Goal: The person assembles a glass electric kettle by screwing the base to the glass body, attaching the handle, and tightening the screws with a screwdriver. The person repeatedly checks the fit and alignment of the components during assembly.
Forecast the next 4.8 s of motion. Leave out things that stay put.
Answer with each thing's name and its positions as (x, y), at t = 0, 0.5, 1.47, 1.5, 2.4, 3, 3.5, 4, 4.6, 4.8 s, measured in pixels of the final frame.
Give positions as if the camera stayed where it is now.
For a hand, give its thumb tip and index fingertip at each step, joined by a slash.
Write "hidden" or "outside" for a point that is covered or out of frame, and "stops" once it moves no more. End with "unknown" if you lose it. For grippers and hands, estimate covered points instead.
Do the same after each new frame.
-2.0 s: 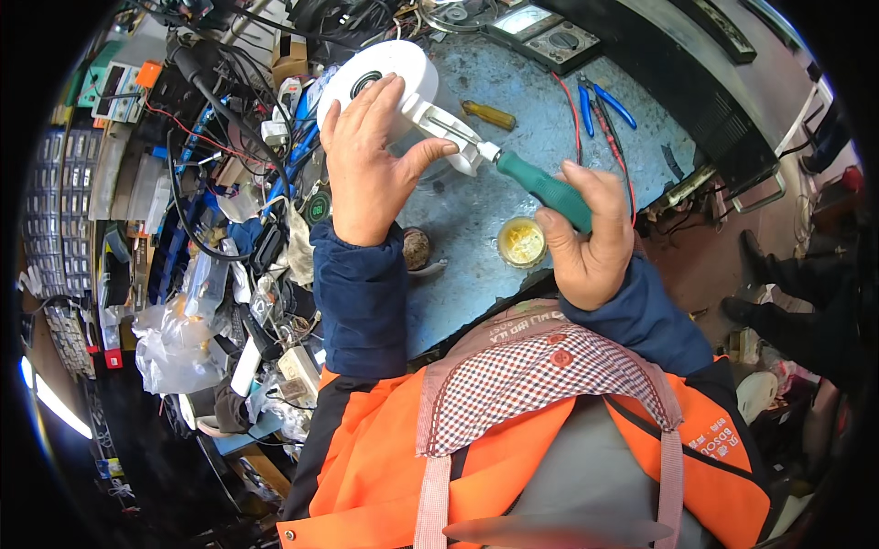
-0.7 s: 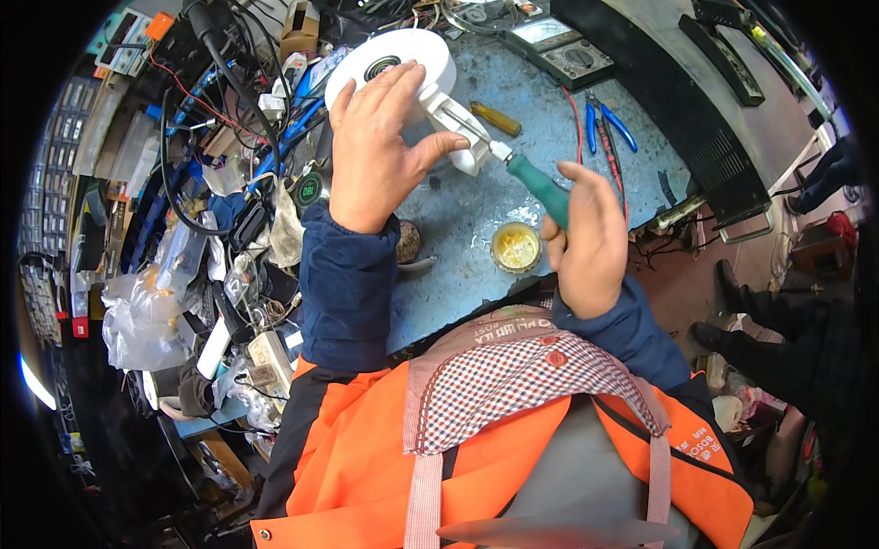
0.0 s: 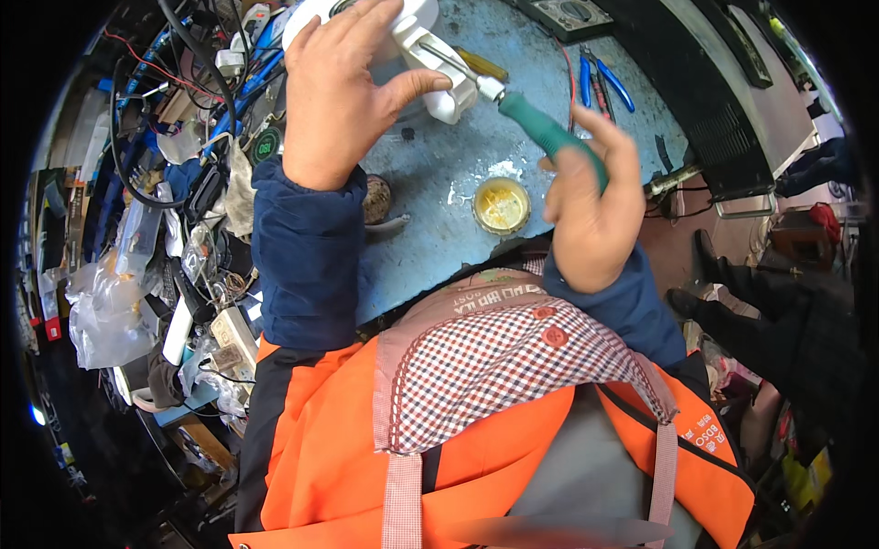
glass electric kettle with white base: (378, 30) (366, 31) (371, 30) (370, 31) (386, 46) (383, 48) (403, 45) (456, 52) (466, 60) (469, 63)
red and black multimeter probes: (603, 96) (603, 96) (603, 96) (603, 96) (613, 144) (665, 122) (637, 141) (671, 98) (604, 60) (601, 63)
left hand: (437, 66)/outside (440, 83)/(400, 2) (437, 85)/(397, 4) (434, 85)/(394, 4) (390, 118)/(375, 34) (375, 77)/(387, 110) (394, 93)/(395, 124) (433, 133)/(425, 128) (444, 149)/(435, 139) (447, 152)/(435, 141)
right hand: (564, 151)/(571, 114) (549, 153)/(555, 120) (560, 143)/(545, 125) (564, 138)/(542, 125) (609, 117)/(610, 100) (664, 153)/(650, 81) (625, 124)/(618, 119) (680, 99)/(667, 75) (564, 33)/(550, 24) (573, 29)/(556, 23)

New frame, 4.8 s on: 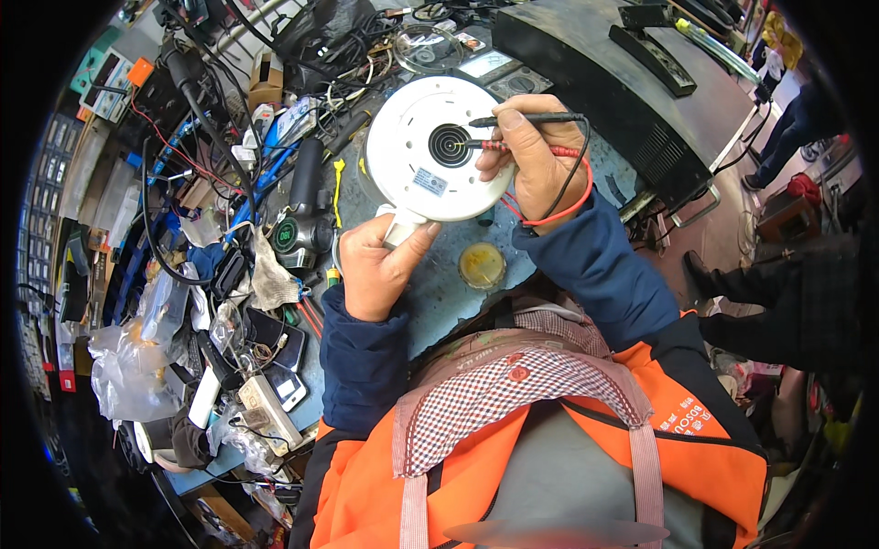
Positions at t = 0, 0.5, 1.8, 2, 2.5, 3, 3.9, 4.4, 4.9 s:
glass electric kettle with white base: (439, 154) (442, 154) (440, 157) (440, 158) (441, 159) (408, 151) (241, 182) (260, 187) (356, 171)
red and black multimeter probes: (529, 133) (528, 136) (530, 146) (527, 146) (526, 142) (578, 131) (535, 221) stops
amber-handled screwdriver: hidden hidden hidden hidden hidden hidden (461, 126) (479, 147) (509, 122)
left hand: (432, 228)/(423, 221) (433, 230)/(423, 224) (432, 234)/(423, 231) (432, 233)/(423, 229) (431, 234)/(422, 230) (393, 216)/(390, 212) (181, 288)/(229, 311) (197, 279)/(242, 311) (294, 228)/(310, 273)
right hand: (501, 115)/(491, 112) (496, 120)/(489, 120) (499, 130)/(491, 132) (495, 133)/(491, 136) (491, 135)/(488, 138) (545, 113)/(544, 102) (463, 133)/(473, 129) (481, 161)/(482, 137) (511, 131)/(503, 118)

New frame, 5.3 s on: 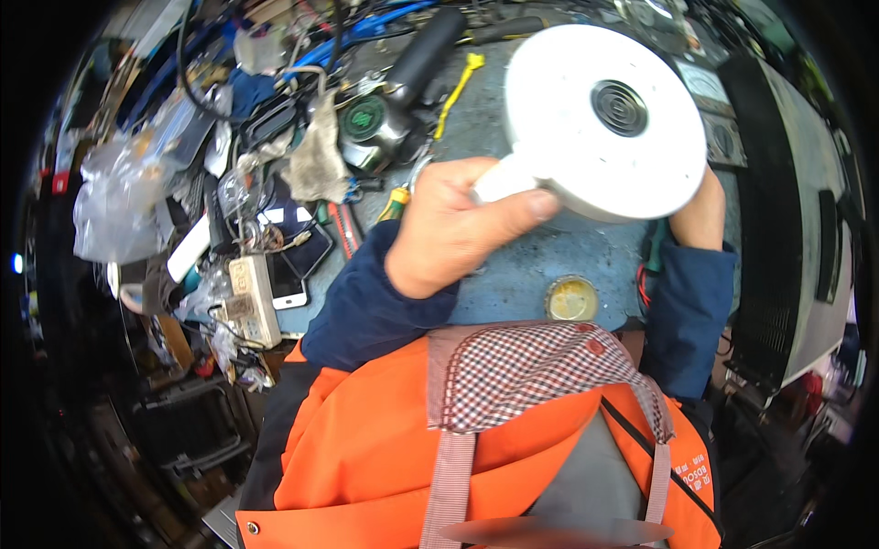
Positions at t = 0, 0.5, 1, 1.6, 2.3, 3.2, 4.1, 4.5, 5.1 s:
glass electric kettle with white base: (597, 130) (605, 139) (605, 139) (605, 139) (605, 139) (605, 139) (605, 139) (605, 139) (621, 132)
large green-handled screwdriver: (657, 247) (657, 247) (657, 247) (657, 247) (657, 247) (657, 247) (657, 247) (657, 247) (711, 229)
amber-handled screwdriver: hidden hidden hidden hidden hidden hidden hidden (678, 183) (714, 178)
dark gray massage gun: (389, 110) (384, 108) (377, 110) (222, 135) (270, 45) (282, 59) stops
left hand: (547, 207)/(539, 204) (391, 153)/(361, 87) (371, 155)/(363, 75) (223, 230)/(202, 114) (293, 77)/(253, 45) (421, 192)/(410, 169) (420, 149)/(423, 143) (370, 119)/(370, 115) (602, 152)/(626, 143)

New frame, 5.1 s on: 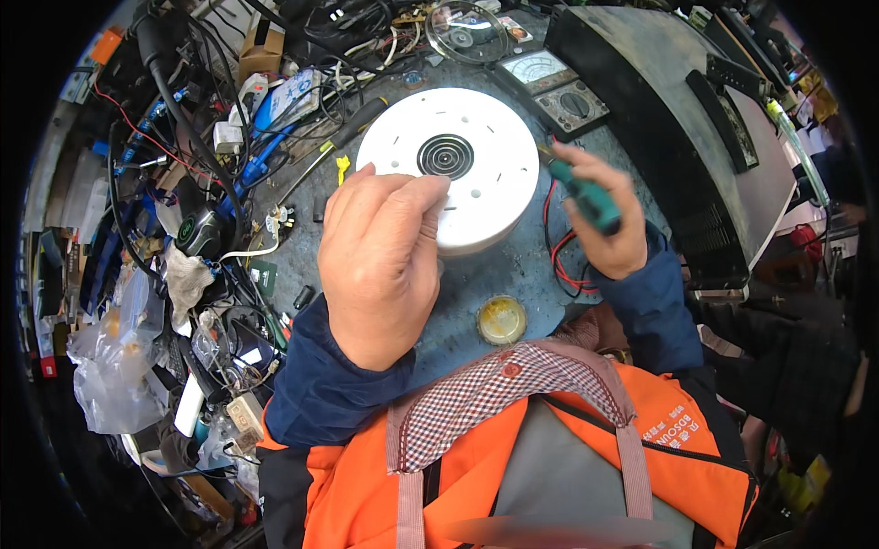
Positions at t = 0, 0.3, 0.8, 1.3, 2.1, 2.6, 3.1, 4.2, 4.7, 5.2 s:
glass electric kettle with white base: (449, 173) (447, 190) (468, 250) (445, 190) (451, 193) (448, 195) (444, 202) (428, 201) stops
large green-handled screwdriver: (584, 192) (568, 141) (622, 237) (568, 92) (590, 61) (512, 65) (471, 93) (423, 187) (471, 123) (515, 87)
left hand: (433, 202)/(439, 188) (435, 237)/(438, 217) (451, 323)/(466, 324) (426, 205)/(426, 188) (454, 193)/(467, 161) (456, 193)/(457, 167) (398, 183)/(404, 155) (447, 238)/(412, 188) (470, 239)/(424, 189) (474, 237)/(428, 187)
right hand: (567, 204)/(569, 170) (521, 172)/(530, 143) (553, 260)/(573, 213) (572, 109)/(547, 73) (565, 65)/outside (485, 103)/outside (479, 155)/outside (446, 101)/outside (485, 69)/outside (525, 44)/outside

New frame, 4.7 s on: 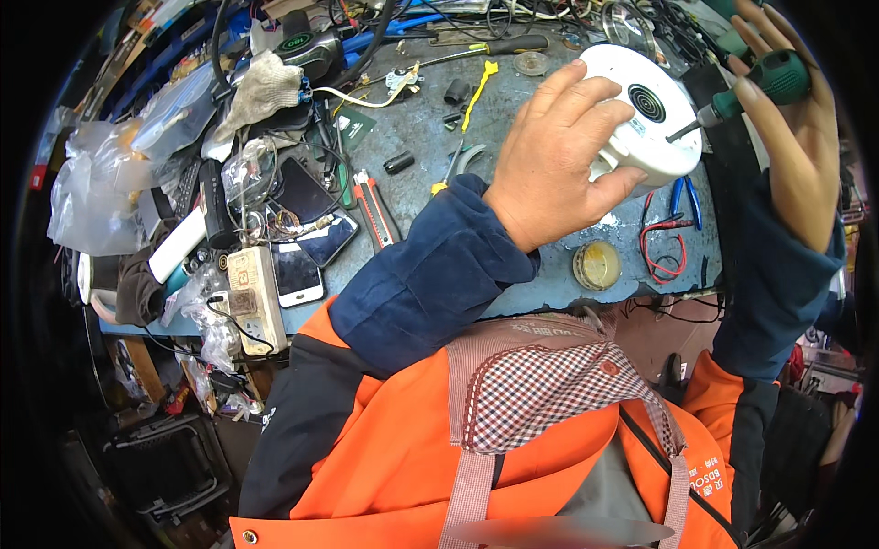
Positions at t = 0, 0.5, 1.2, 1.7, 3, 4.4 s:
large green-handled screwdriver: (744, 96) (744, 97) (715, 95) (726, 109) stops
left hand: (630, 176)/(630, 114) (633, 176)/(635, 115) (623, 173)/(625, 113) (615, 171)/(624, 112) (613, 167)/(620, 109) unknown
right hand: (734, 75)/(751, 14) (741, 78)/(743, 34) unknown

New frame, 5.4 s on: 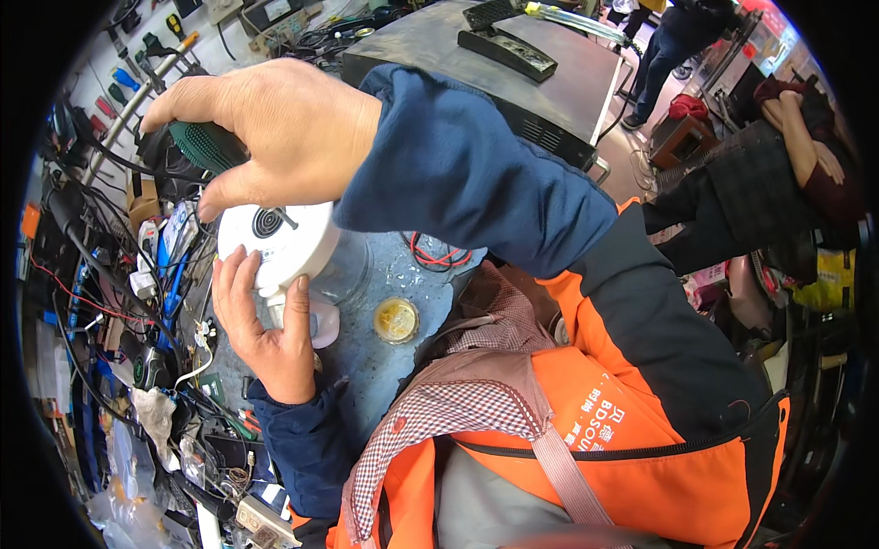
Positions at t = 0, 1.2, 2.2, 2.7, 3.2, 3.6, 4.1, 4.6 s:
glass electric kettle with white base: (291, 250) (294, 244) (282, 239) (283, 237) (272, 243) (279, 237) stops
large green-handled screwdriver: (220, 154) (226, 138) (258, 145) (260, 148) (249, 149) (294, 111) (311, 92) (302, 108)
left hand: (298, 282)/(256, 254) (298, 282)/(258, 256) (321, 269)/(270, 246) (322, 266)/(270, 243) (321, 267)/(267, 245) (329, 261)/(273, 241) stops
right hand: (211, 186)/(154, 124) (221, 179)/(171, 110) (250, 166)/(200, 72) (250, 161)/(197, 58) (258, 134)/(199, 73) (295, 98)/(240, 52) (311, 86)/(262, 44) (294, 96)/(262, 58)

